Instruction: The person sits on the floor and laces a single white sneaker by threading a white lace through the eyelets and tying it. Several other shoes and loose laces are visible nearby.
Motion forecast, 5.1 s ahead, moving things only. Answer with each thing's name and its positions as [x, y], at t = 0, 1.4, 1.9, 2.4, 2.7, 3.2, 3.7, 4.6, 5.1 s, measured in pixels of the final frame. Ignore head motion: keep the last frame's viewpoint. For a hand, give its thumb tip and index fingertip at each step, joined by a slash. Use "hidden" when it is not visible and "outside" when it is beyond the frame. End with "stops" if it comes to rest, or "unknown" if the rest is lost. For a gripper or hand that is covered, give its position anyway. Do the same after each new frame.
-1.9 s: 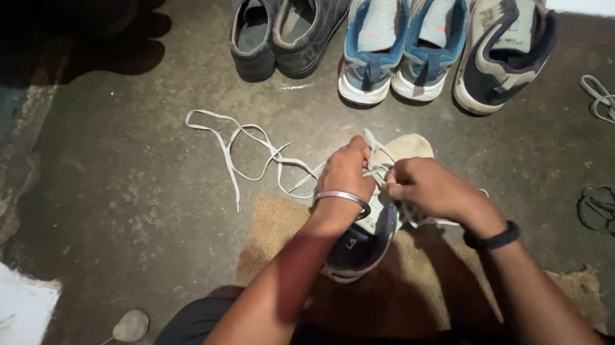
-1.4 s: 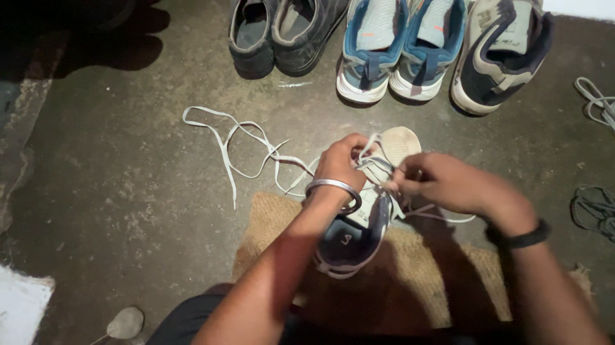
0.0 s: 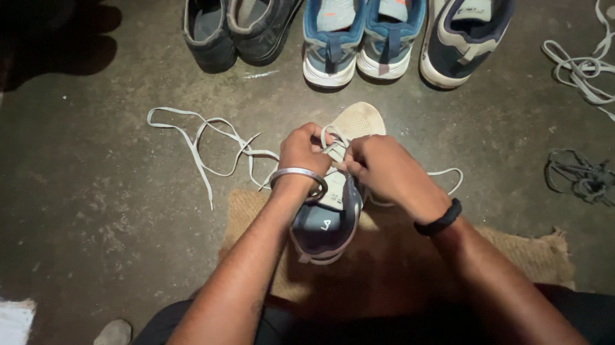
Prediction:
white shoelace being threaded: [336, 153] [345, 158] [343, 160] [327, 146] [338, 153] [337, 154] [340, 158] [336, 157] [345, 161]
left hand: [323, 153]/[327, 144] [317, 155]/[324, 141] [322, 156]/[333, 142] [280, 94]/[285, 108] [325, 135]/[327, 142] [324, 157]/[322, 142] stops
right hand: [344, 164]/[356, 163] [360, 193]/[382, 202] [375, 180]/[363, 175] [381, 188]/[368, 187] [354, 161]/[359, 172] [370, 166]/[366, 169] [350, 175]/[369, 174] [346, 172]/[369, 170] [369, 178]/[372, 188]

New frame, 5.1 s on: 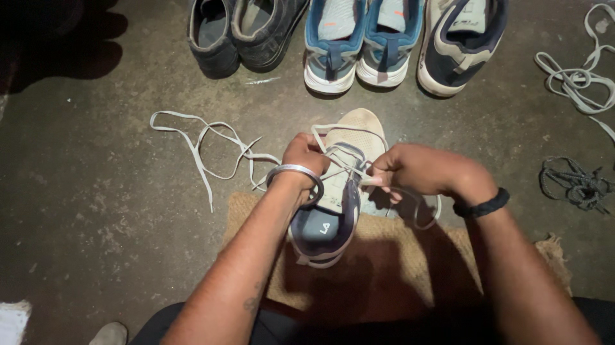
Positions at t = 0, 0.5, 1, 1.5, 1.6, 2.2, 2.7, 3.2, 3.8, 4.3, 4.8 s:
white shoelace being threaded: [346, 167] [336, 160] [341, 162] [336, 160] [338, 163] [336, 158] [344, 165] stops
right hand: [371, 184]/[374, 194] [340, 172]/[349, 167] [354, 183]/[372, 187] [347, 173]/[353, 179] [356, 179]/[362, 192] [343, 171]/[350, 174] [360, 188]/[379, 200] [387, 161]/[392, 153] [373, 145]/[374, 138] [354, 177]/[368, 187] [387, 199]/[405, 198]

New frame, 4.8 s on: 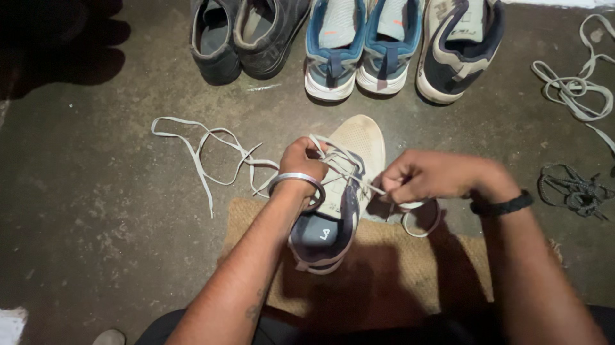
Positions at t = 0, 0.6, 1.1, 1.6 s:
right hand: [386, 203]/[405, 203] [362, 199]/[357, 185] [351, 177]/[365, 181] [378, 196]/[375, 206]

